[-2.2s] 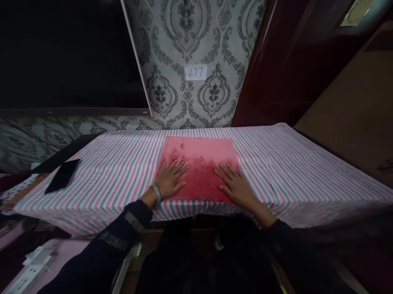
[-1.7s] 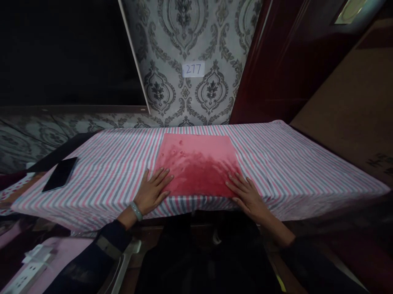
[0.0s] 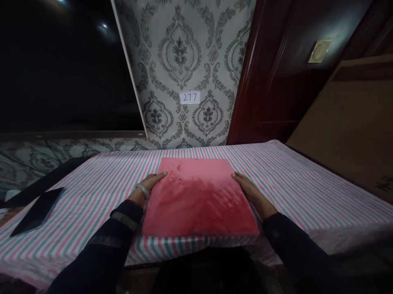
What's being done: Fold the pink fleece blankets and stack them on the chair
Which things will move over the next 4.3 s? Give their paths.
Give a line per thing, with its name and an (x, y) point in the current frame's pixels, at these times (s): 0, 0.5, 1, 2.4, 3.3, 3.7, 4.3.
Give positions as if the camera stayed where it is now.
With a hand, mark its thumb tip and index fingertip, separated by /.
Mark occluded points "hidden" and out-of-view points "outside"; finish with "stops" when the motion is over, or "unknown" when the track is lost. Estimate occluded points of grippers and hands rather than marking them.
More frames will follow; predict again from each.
pink fleece blanket: (199, 195) (199, 189) (197, 184) (193, 192) stops
left hand: (169, 173)/(167, 179) (168, 165)/(169, 161) (156, 186)/(158, 177) (198, 226)/(198, 204) (195, 227)/(197, 206) (173, 214)/(171, 198) (171, 212)/(170, 198)
right hand: (231, 174)/(227, 173) (229, 168)/(229, 165) (237, 184)/(234, 178) (189, 197)/(180, 188) (187, 169)/(185, 162) (159, 191)/(155, 179) (162, 170)/(160, 163)

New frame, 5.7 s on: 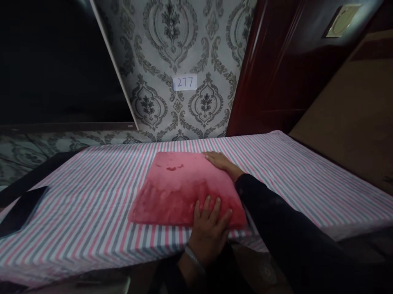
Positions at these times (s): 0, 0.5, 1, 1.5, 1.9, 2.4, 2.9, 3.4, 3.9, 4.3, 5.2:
pink fleece blanket: (187, 188) (187, 188) (193, 188) (191, 192) (191, 192) (193, 189) (191, 187) (193, 187) (195, 183) (194, 184) (192, 187)
left hand: (230, 229)/(232, 209) (193, 223)/(195, 200) (154, 219)/(156, 198) (143, 218)/(140, 200) (146, 211)/(140, 212) (152, 181)/(151, 178) (154, 180)/(154, 163) (164, 158)/(160, 155) (164, 160)/(159, 149) (164, 160)/(159, 148) (147, 210)/(164, 191)
right hand: (205, 155)/(202, 152) (230, 211)/(223, 191) (231, 226)/(229, 200) (235, 225)/(234, 200) (241, 215)/(240, 200) (232, 191)/(232, 178) (225, 186)/(230, 170) (222, 166)/(226, 158) unknown

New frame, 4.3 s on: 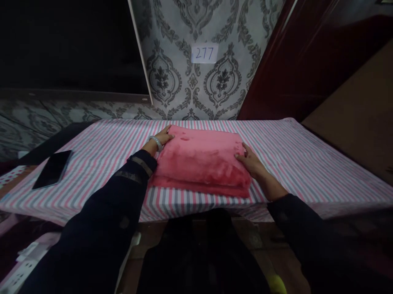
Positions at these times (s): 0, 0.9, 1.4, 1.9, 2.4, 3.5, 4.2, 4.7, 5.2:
left hand: (176, 136)/(170, 124) (162, 177)/(176, 163) (188, 154)/(187, 140) (189, 157)/(186, 143) (176, 175)/(177, 161) (175, 178)/(177, 166) (177, 176)/(177, 164) (201, 160)/(206, 153) (205, 138)/(205, 134)
right hand: (234, 153)/(240, 141) (240, 185)/(228, 169) (213, 155)/(213, 142) (212, 160)/(212, 148) (191, 154)/(187, 144) (166, 135)/(169, 128) (190, 177)/(187, 163) stops

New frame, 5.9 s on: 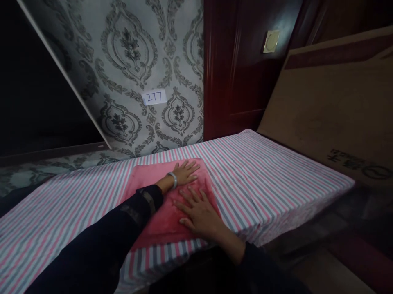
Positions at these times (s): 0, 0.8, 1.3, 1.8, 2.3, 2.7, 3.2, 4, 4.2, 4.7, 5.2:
left hand: (197, 177)/(200, 166) (201, 168)/(202, 158) (204, 166)/(204, 161) (180, 182)/(182, 169) (160, 187)/(163, 175) (137, 201)/(143, 189) (132, 242)/(138, 214) (133, 261)/(138, 232) (148, 244)/(146, 216) (158, 249)/(153, 223) (158, 251)/(151, 226)
right hand: (178, 221)/(173, 201) (178, 219)/(174, 200) (179, 219)/(174, 202) (180, 219)/(174, 202) (183, 216)/(177, 201) (183, 215)/(178, 200) (207, 228)/(200, 205) (217, 226)/(207, 208) (175, 221)/(167, 204) (162, 221)/(156, 207) (128, 196)/(135, 181)

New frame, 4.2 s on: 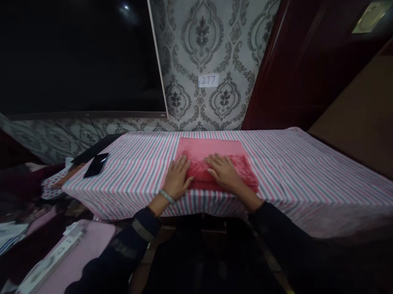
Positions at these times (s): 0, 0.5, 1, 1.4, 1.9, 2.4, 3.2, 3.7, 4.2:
left hand: (190, 178)/(190, 163) (193, 186)/(192, 171) (194, 187)/(191, 172) (196, 189)/(192, 173) (196, 190)/(192, 174) (190, 183)/(190, 169) (194, 183)/(190, 168) (202, 187)/(199, 168) (207, 176)/(212, 165)
right hand: (210, 171)/(205, 160) (198, 172)/(194, 163) (174, 152)/(178, 144) (175, 150)/(178, 147) (193, 149)/(192, 143) (211, 151)/(211, 145) (247, 170)/(248, 161) (247, 171)/(249, 162) (250, 159)/(247, 162)

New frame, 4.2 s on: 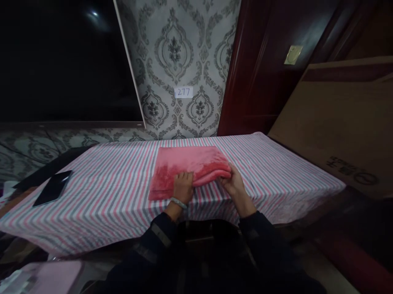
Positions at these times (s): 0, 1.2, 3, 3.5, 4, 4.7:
pink fleece blanket: (189, 170) (196, 159) hidden hidden hidden outside
left hand: (190, 184)/(193, 173) (171, 128)/(172, 130) unknown
right hand: (227, 164)/(224, 166) (232, 158)/(224, 157) unknown

